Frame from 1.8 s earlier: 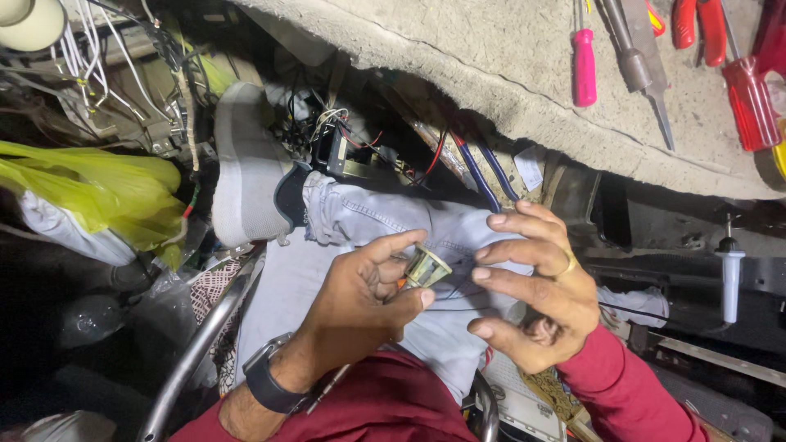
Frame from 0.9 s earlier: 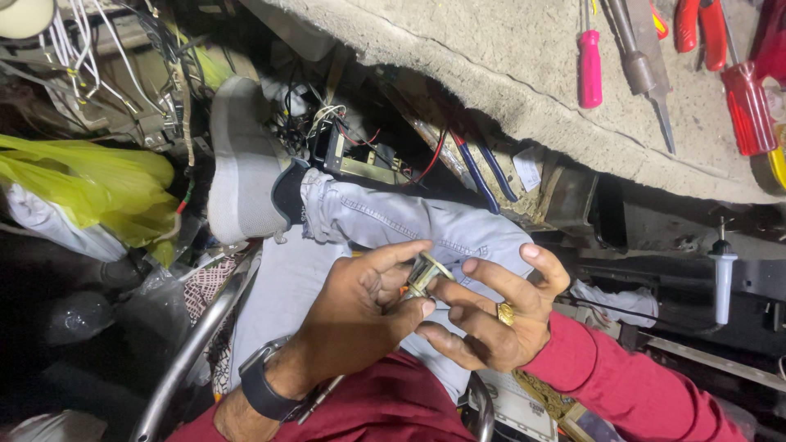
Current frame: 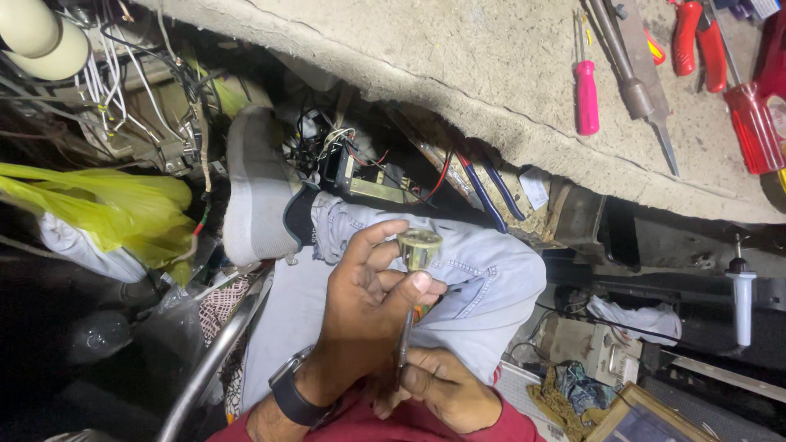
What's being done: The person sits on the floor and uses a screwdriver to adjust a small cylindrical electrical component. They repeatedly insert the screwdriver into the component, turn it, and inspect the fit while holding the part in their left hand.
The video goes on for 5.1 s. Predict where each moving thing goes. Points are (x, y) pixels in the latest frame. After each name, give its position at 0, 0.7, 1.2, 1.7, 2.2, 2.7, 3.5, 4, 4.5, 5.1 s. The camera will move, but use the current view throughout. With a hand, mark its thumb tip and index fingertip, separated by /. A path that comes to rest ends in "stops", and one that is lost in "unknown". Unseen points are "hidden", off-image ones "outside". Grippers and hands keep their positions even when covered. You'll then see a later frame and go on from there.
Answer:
metal shaft with yellowish cylindrical head: (416, 260) (436, 253) (402, 266) (417, 287) (419, 303) (401, 255) (406, 235) (402, 236) stops
left hand: (422, 279)/(406, 227) (445, 281)/(420, 210) (409, 286)/(411, 224) (419, 313)/(431, 258) (421, 327)/(436, 282) (419, 267)/(409, 225) (411, 249)/(397, 206) (403, 254)/(390, 213) (410, 264)/(398, 221) (407, 266)/(392, 223)
right hand: (409, 372)/(383, 386) (419, 355)/(415, 369) (439, 336)/(460, 281) (431, 336)/(429, 292) (431, 364)/(436, 323) (454, 303)/(447, 261) (448, 337)/(440, 360) (436, 337)/(421, 344) (430, 349)/(420, 358) (431, 349)/(416, 345)

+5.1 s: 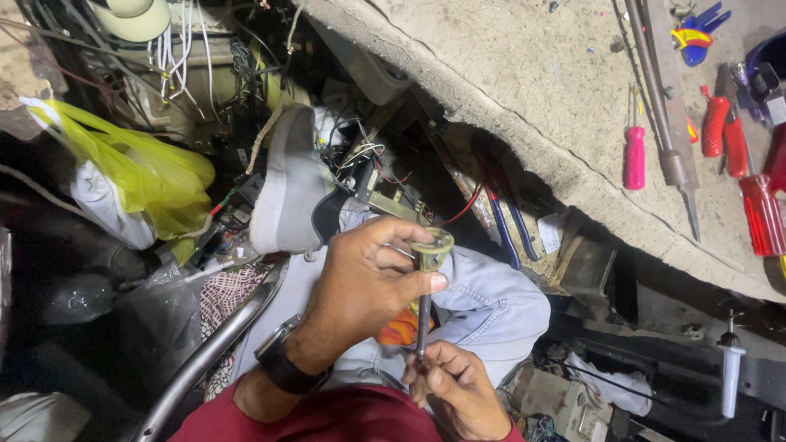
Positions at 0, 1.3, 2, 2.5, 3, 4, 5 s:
metal shaft with yellowish cylindrical head: (430, 260) (459, 303) (457, 302) (436, 299) (427, 283) (435, 275) (436, 294)
left hand: (437, 283)/(429, 240) (448, 338)/(456, 299) (448, 323)/(456, 297) (433, 317)/(435, 299) (423, 304)/(422, 280) (432, 285)/(432, 259) (437, 312)/(442, 289)
right hand: (434, 371)/(417, 365) (487, 324)/(468, 312) (469, 316)/(495, 301) (450, 314)/(467, 297) (458, 298)/(482, 275) (450, 284)/(464, 255) (458, 307)/(443, 305)

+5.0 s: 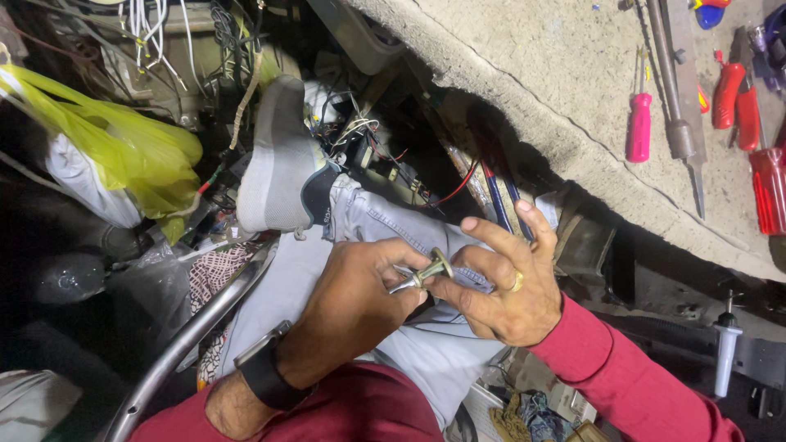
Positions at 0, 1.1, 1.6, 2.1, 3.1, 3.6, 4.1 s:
metal shaft with yellowish cylindrical head: (426, 273) (431, 247) (428, 241) (417, 246) (407, 246) stops
left hand: (428, 291)/(433, 267) (425, 266)/(422, 210) (432, 260)/(427, 212) (418, 262)/(417, 229) (406, 262)/(400, 246) (395, 258)/(391, 244) (404, 261)/(395, 243)
right hand: (450, 285)/(433, 283) (383, 349)/(357, 355) (385, 339)/(377, 348) (392, 342)/(376, 356) (379, 351)/(372, 358) (373, 356)/(368, 365) (382, 356)/(377, 375)

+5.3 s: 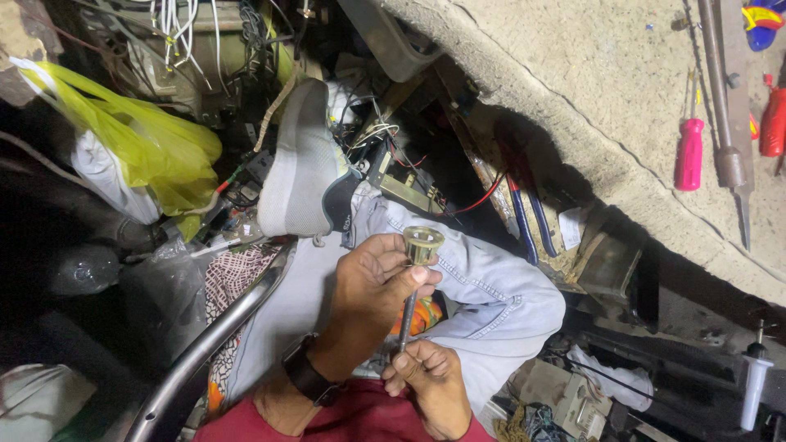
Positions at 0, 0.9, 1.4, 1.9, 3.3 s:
metal shaft with yellowish cylindrical head: (419, 255) (440, 290) (446, 318) (449, 301) (443, 289)
small pink-handled screwdriver: (690, 140) (690, 140) (690, 140) (690, 140) (509, 328)
left hand: (421, 269)/(423, 251) (432, 298)/(437, 287) (446, 330)/(450, 329) (442, 308)/(454, 298) (432, 277)/(446, 313)
right hand: (400, 357)/(397, 364) (453, 325)/(452, 298) (446, 349)/(454, 330) (514, 306)/(516, 300) (494, 332)/(503, 316)

